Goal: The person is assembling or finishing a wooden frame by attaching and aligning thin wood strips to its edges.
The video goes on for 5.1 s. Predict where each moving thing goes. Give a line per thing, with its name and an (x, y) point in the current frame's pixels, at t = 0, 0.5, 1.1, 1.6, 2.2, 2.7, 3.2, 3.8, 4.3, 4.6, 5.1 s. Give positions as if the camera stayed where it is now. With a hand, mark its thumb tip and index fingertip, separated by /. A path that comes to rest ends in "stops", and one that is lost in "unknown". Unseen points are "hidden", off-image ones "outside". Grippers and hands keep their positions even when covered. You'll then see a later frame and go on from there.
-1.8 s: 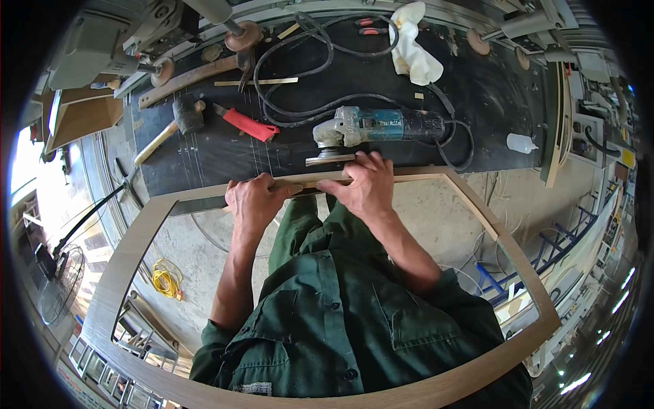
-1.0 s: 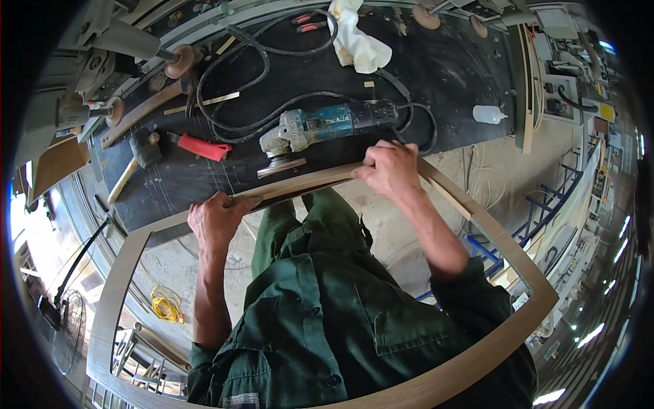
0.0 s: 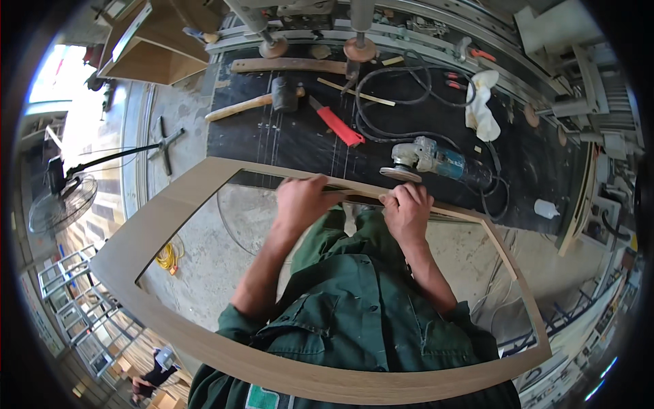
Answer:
large wooden frame: (163, 215) (171, 218) (170, 216) (168, 216) (169, 216) (177, 219) (183, 240) (174, 232) (167, 228) stops
long thin wood edging strip: (360, 193) (335, 189) (335, 187) (333, 186) (322, 178) (319, 176) (314, 189) (293, 187) (282, 180) stops
left hand: (342, 196)/(323, 195) (294, 185)/(278, 185) (293, 180)/(278, 181) (293, 179)/(280, 179) (292, 175)/(278, 174) (308, 176)/(293, 177) (294, 218)/(282, 226) (264, 245)/(264, 249) (251, 232)/(252, 237) (247, 229)/(246, 232) (249, 206)/(232, 176)
right hand: (384, 195)/(392, 198) (378, 197)/(388, 198) (373, 197)/(390, 199) (366, 194)/(380, 199) (348, 186)/(354, 188) (324, 181)/(337, 180) (342, 188)/(357, 188) (333, 184)/(335, 181) (315, 181)/(325, 181) (311, 180)/(328, 183) (309, 180)/(320, 178)

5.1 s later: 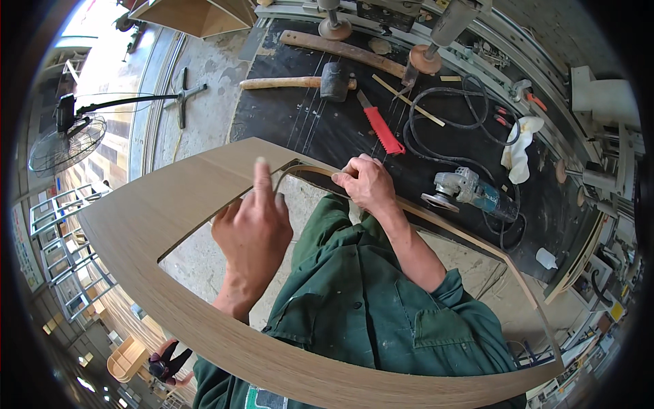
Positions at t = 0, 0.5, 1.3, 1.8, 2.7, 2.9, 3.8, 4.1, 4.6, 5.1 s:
large wooden frame: (174, 199) (172, 187) (167, 201) (169, 209) (171, 208) (171, 206) (216, 188) (236, 136) (224, 200) (199, 219)
long thin wood edging strip: (309, 169) (316, 175) (278, 172) (278, 173) (275, 170) (277, 170) (292, 178) (276, 205) (296, 178) (294, 181)
left hand: (276, 196)/(265, 162) (256, 201)/(251, 181) (244, 194)/(241, 194) (261, 201)/(258, 210) (265, 198)/(263, 208) (263, 196)/(261, 206) (311, 210)/(308, 209) (325, 201)/(321, 202) (317, 208)/(313, 205) (312, 209)/(309, 210)
right hand: (337, 176)/(347, 176) (393, 212)/(394, 208) (298, 172)/(309, 171) (299, 173)/(310, 171) (294, 173)/(263, 151) (294, 168)/(268, 144) (292, 166)/(312, 168) (287, 166)/(309, 168) (295, 169)/(313, 171) (290, 172)/(309, 171)

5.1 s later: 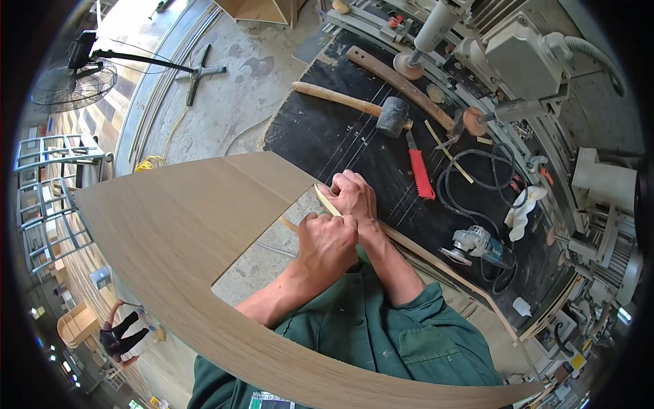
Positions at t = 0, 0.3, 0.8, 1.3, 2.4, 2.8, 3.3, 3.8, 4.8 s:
large wooden frame: (209, 215) (202, 214) (201, 209) (205, 203) (240, 230) (239, 228) (234, 229) (222, 230) (218, 220)
long thin wood edging strip: (327, 201) (326, 202) (320, 200) (312, 197) (341, 207) (354, 205) (352, 207) (341, 205) (326, 206)
left hand: (345, 235)/(343, 235) (343, 234)/(340, 236) (332, 235)/(329, 237) (309, 227)/(307, 231) (347, 241)/(337, 232) (362, 249)/(356, 242) (363, 245)/(355, 244) (349, 236)/(341, 238) (325, 221)/(314, 205)
right hand: (319, 189)/(338, 194) (318, 190)/(336, 193) (316, 186)/(334, 192) (316, 182)/(331, 187) (347, 189)/(356, 194) (348, 190)/(355, 192) (345, 190)/(356, 193) (345, 191)/(354, 195) (351, 199)/(358, 201)

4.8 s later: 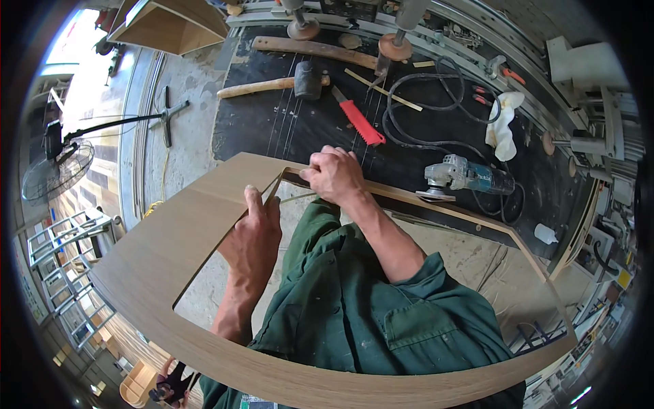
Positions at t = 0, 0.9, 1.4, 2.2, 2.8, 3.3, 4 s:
large wooden frame: (184, 230) (183, 225) (163, 196) (187, 195) (187, 212) (222, 175) (243, 125)
long thin wood edging strip: (276, 187) (272, 184) (255, 181) (266, 184) (330, 185) (340, 178) (242, 177)
left hand: (272, 201)/(253, 188) (274, 192)/(251, 181) (242, 189)/(227, 176) (238, 190)/(224, 181) (255, 196)/(234, 198) (285, 186)/(253, 183) (295, 172)/(274, 173)
right hand: (306, 173)/(315, 172) (289, 163)/(298, 165) (321, 187)/(333, 191) (400, 221)/(411, 223) (455, 213)/(462, 214) (449, 202)/(454, 201) (297, 142)/(312, 144)

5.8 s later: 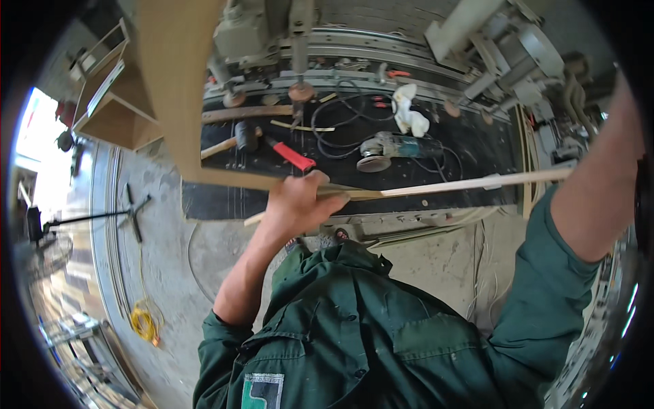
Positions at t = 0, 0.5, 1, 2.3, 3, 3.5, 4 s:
large wooden frame: (179, 92) (224, 185) (247, 176) (307, 197) (303, 197) (302, 189) (303, 189)
long thin wood edging strip: (360, 194) (349, 195) (351, 203) (347, 223) (342, 219) stops
left hand: (344, 198)/(325, 187) (340, 196)/(332, 185) (329, 203)/(321, 190) (330, 222)/(318, 222) (315, 214)/(303, 213) (314, 213)/(301, 210) (309, 209)/(297, 206)

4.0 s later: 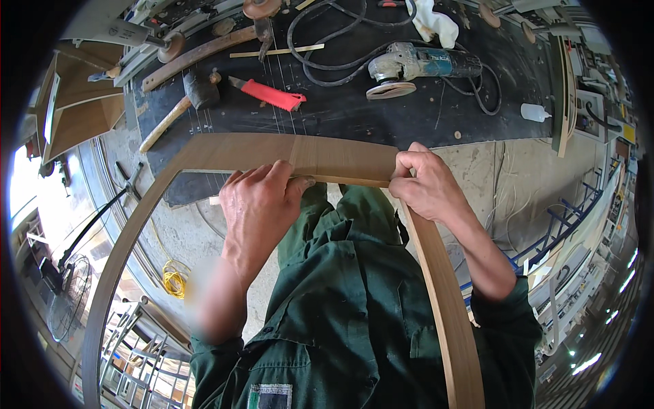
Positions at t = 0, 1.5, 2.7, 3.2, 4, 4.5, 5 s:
large wooden frame: (286, 151) (289, 149) (253, 129) (253, 129) (229, 133) (169, 163) (152, 168)
long thin wood edging strip: (345, 180) (319, 172) (294, 121) (282, 126) (306, 115) (279, 122) (263, 131)
left hand: (301, 180)/(283, 183) (266, 181)/(262, 162) unknown
right hand: (398, 186)/(406, 186) (387, 167)/(404, 154) (375, 115)/(409, 110) (358, 133)/(415, 124) (394, 90)/(413, 97) (356, 136)/(381, 95) (334, 120)/(333, 105)

